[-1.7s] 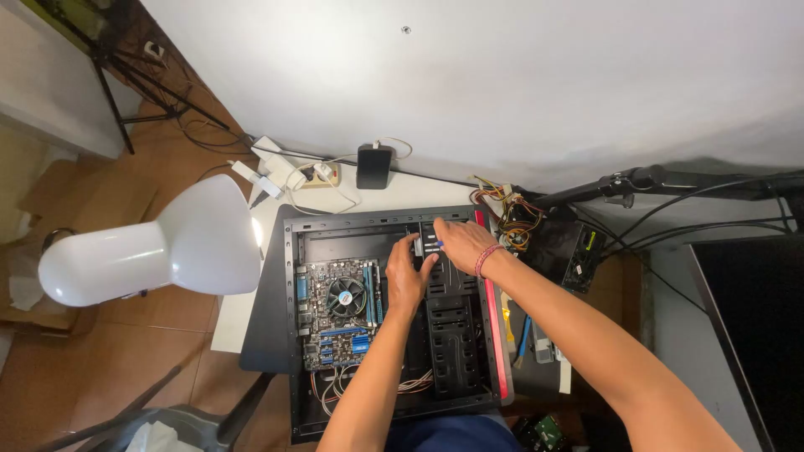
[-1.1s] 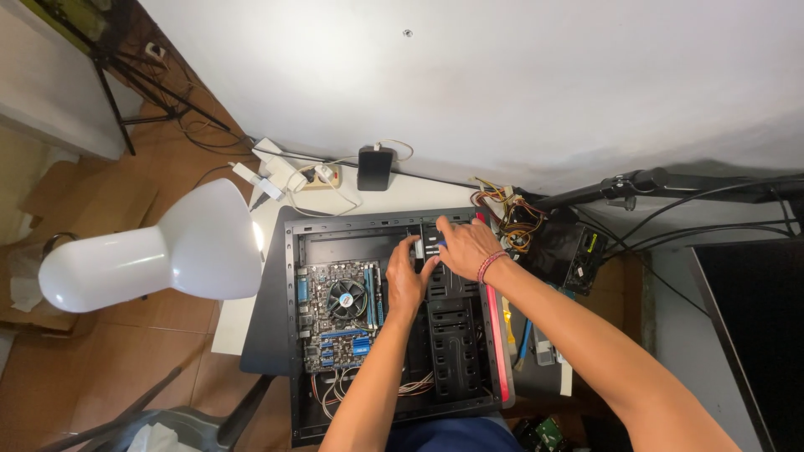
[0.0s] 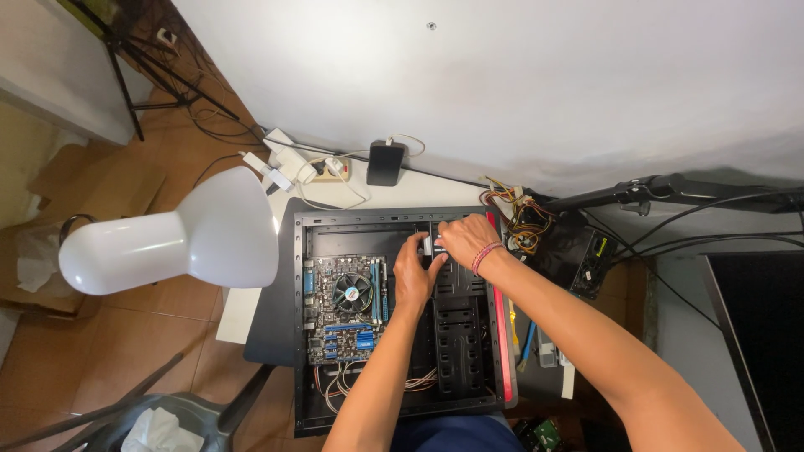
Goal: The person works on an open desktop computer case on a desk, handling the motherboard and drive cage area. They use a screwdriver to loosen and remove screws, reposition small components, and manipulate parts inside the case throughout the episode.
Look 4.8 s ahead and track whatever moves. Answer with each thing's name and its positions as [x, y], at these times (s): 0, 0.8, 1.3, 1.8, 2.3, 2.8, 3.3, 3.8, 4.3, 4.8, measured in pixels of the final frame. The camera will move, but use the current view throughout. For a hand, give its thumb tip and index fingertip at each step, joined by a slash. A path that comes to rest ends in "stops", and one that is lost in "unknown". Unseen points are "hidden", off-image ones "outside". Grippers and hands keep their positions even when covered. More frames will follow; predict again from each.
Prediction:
small blue-handled screwdriver: [440, 242] [446, 246] [442, 245] [448, 244] [498, 260] [502, 303] [537, 347] [568, 387] [567, 376] [567, 379]
left hand: [445, 256]/[424, 234] [445, 258]/[423, 236] [443, 259]/[422, 237] [443, 261]/[424, 238] [442, 253]/[419, 232] [453, 260]/[434, 240] [464, 264]/[448, 242] [475, 289]/[465, 260] [475, 308]/[471, 276] [479, 312]/[469, 279]
right hand: [437, 241]/[453, 236] [457, 245]/[459, 244] [441, 248]/[458, 251] [448, 247]/[460, 248] [501, 260]/[493, 270] [498, 308]/[498, 304] [529, 352]/[542, 333] [564, 383]/[577, 370] [563, 375]/[568, 376] [564, 378]/[569, 377]

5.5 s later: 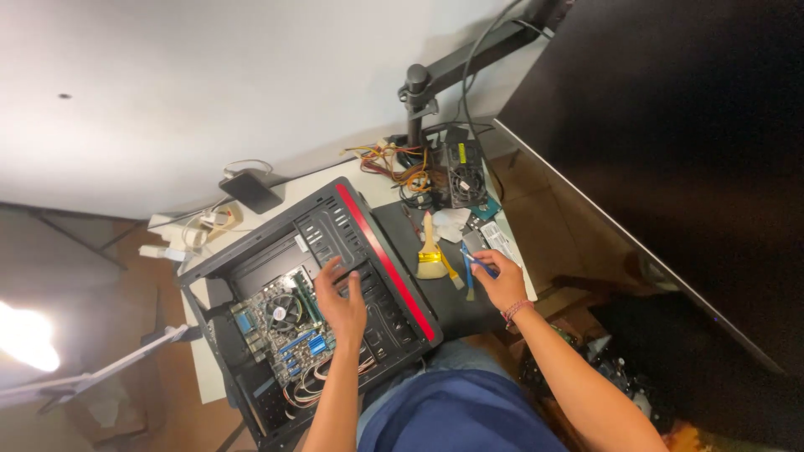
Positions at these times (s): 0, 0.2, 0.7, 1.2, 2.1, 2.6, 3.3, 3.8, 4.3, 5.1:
small blue-handled screwdriver: [482, 266] [437, 275] [391, 316] [393, 334] [356, 278] [357, 279] [375, 276] hidden hidden hidden
open black computer case with red trim: [308, 310] [308, 310] [308, 310] [308, 310] [296, 316] [298, 321] [297, 314] [291, 311] [291, 311] [294, 304]
left hand: [354, 273]/[338, 258] [372, 281]/[373, 271] [358, 317]/[361, 306] [364, 354]/[350, 342] [248, 350]/[222, 338] [198, 383]/[162, 359] [190, 364]/[160, 335] [283, 304]/[258, 280] [301, 253]/[286, 245] [303, 251]/[292, 256]
right hand: [473, 268]/[475, 258] [425, 280]/[425, 268] [385, 324]/[380, 311] [377, 344]/[377, 341] [344, 282]/[348, 277] [350, 285]/[352, 279] [365, 282]/[370, 279] [400, 234]/[399, 241] [379, 221]/[373, 228] [382, 237]/[378, 245]

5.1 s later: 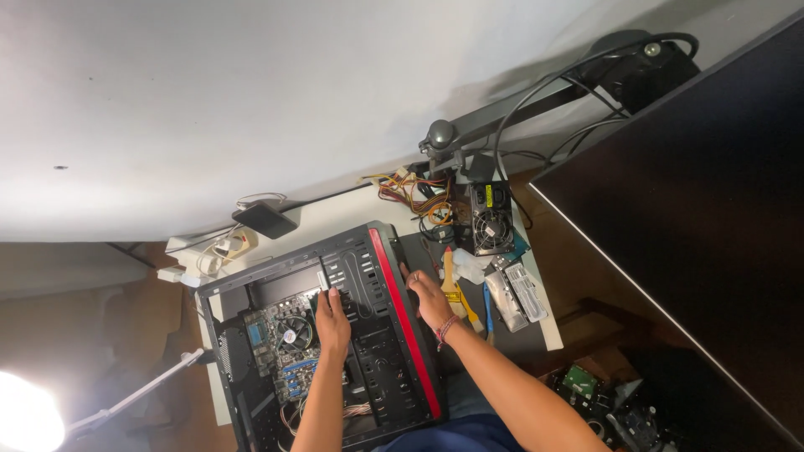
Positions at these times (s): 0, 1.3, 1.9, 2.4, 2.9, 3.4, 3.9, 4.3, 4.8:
small blue-handled screwdriver: hidden hidden [389, 308] [385, 309] [352, 296] [332, 282] [323, 286] [328, 284] [316, 286]
left hand: [333, 290]/[322, 290] [328, 296]/[311, 281] [367, 323]/[354, 302] [355, 322]/[352, 312] [295, 308]/[308, 306] [309, 295]/[320, 292] [310, 286]/[317, 284] [320, 288]/[313, 296] [322, 287]/[315, 293]
right hand: [413, 280]/[408, 288] [401, 270]/[401, 267] [369, 309]/[370, 310] [364, 313]/[366, 311] [345, 302]/[345, 282] [324, 283]/[326, 277] [317, 289]/[318, 280] [325, 288]/[337, 284] [313, 290]/[330, 282]

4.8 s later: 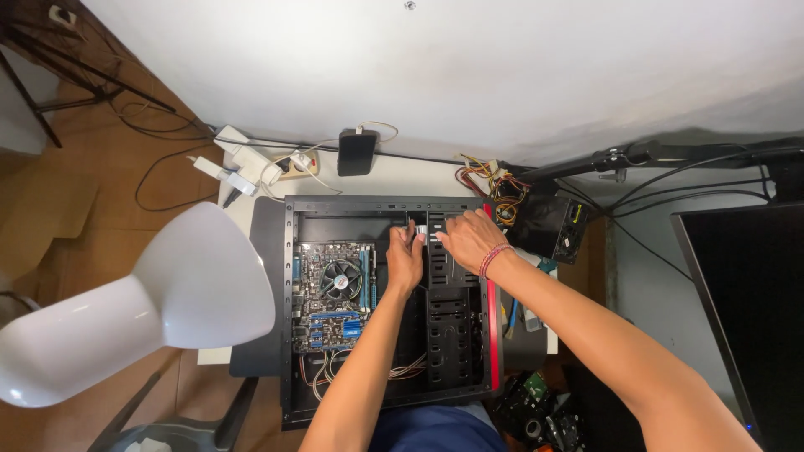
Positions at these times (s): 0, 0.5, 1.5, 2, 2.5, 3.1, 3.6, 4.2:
open black computer case with red trim: [391, 305] [391, 305] [391, 305] [391, 305] [391, 305] [391, 305] [391, 305] [378, 289]
left hand: [420, 234]/[409, 237] [420, 235]/[409, 238] [448, 244]/[434, 232] [446, 239]/[432, 225] [417, 238]/[398, 241] [424, 238]/[400, 234] [451, 242]/[431, 233] [456, 236]/[439, 236]
right hand: [441, 236]/[457, 236] [446, 237]/[448, 233] [453, 242]/[448, 231] [447, 230]/[460, 233] [456, 238]/[455, 231] [458, 240]/[449, 228] [456, 236]/[452, 231] [489, 248]/[512, 233]

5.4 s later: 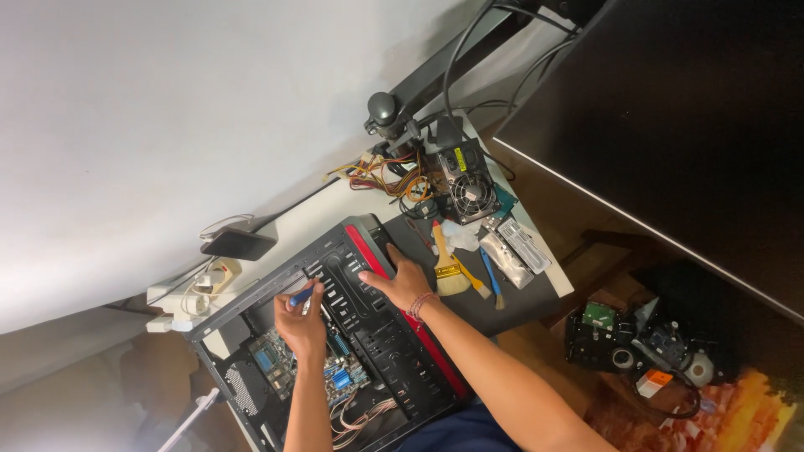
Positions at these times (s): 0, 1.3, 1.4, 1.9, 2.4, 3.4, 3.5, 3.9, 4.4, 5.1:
small blue-handled screwdriver: [301, 296] [302, 299] [302, 299] [302, 299] [302, 299] [303, 301] [304, 299] [306, 300] [302, 302] [286, 315]
left hand: [319, 285]/[302, 301] [320, 288]/[299, 305] [320, 288]/[299, 304] [319, 289]/[300, 304] [320, 289]/[300, 305] [322, 288]/[301, 306] [321, 289]/[302, 306] [323, 288]/[305, 305] [319, 290]/[302, 307] [301, 299]/[287, 307]
right hand: [360, 277]/[393, 244] [362, 279]/[396, 245] [363, 279]/[395, 245] [362, 279]/[394, 245] [362, 280]/[395, 246] [364, 279]/[397, 245] [364, 280]/[398, 246] [425, 254]/[413, 241] [411, 250]/[400, 237] [290, 322]/[277, 318]

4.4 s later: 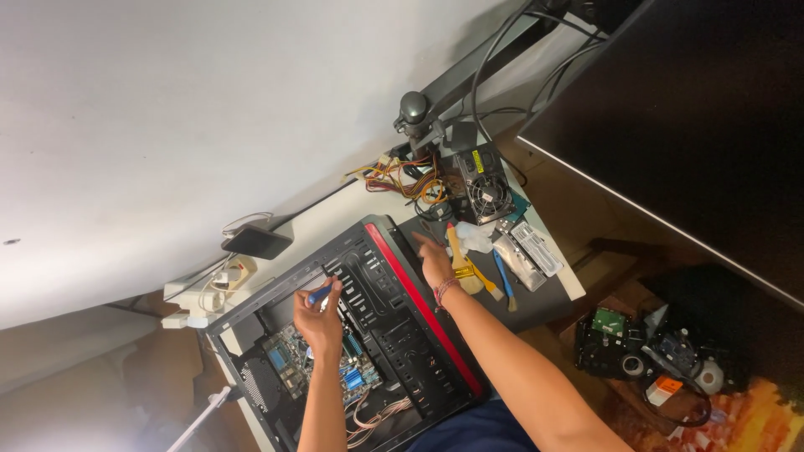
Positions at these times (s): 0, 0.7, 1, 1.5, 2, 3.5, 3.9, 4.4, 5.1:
small blue-handled screwdriver: [319, 294] [303, 306] [303, 307] [313, 296] [313, 293] [322, 291] [328, 284] stops
left hand: [337, 282]/[319, 299] [317, 292]/[303, 298] [320, 297]/[294, 306] [320, 302]/[297, 315] [319, 301]/[296, 313] stops
right hand: [425, 249]/[414, 237] [307, 312]/[295, 308] [307, 301]/[308, 298] [322, 293]/[321, 288] [318, 298]/[322, 284] [322, 295]/[336, 282] [338, 279]/[335, 276] [337, 275]/[338, 273] [327, 292]/[335, 279]

